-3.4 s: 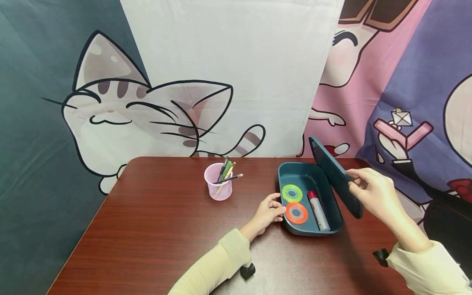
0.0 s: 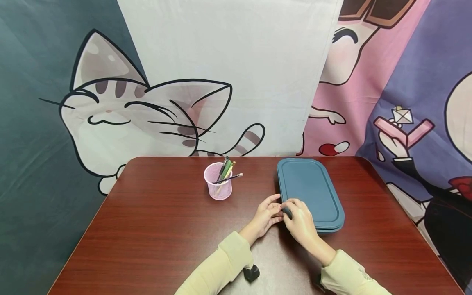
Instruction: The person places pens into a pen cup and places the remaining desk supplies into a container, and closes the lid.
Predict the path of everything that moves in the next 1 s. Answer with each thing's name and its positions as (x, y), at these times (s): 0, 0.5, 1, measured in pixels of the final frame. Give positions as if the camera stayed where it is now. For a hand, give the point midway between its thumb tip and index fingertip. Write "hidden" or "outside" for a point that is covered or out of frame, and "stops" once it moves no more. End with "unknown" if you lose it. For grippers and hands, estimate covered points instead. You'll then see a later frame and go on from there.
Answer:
right hand: (283, 213) (284, 215) (306, 203)

